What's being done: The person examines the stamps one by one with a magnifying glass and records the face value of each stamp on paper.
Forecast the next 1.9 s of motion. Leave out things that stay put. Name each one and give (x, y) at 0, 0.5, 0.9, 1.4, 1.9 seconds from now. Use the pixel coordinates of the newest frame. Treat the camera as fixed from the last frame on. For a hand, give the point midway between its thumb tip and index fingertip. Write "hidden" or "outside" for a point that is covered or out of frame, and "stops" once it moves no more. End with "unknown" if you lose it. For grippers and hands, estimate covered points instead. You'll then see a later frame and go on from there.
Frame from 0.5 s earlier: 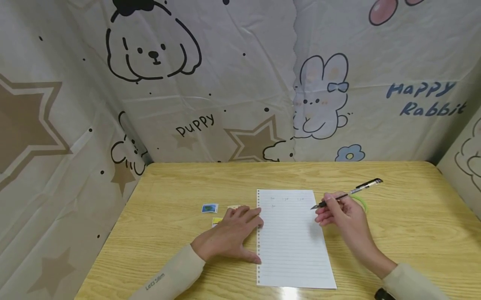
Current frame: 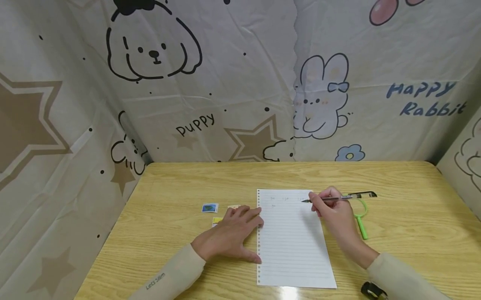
black pen: (339, 197) (320, 195) (314, 195) (310, 195) hidden
right hand: (311, 196) (297, 196) (292, 197) (290, 199) unknown

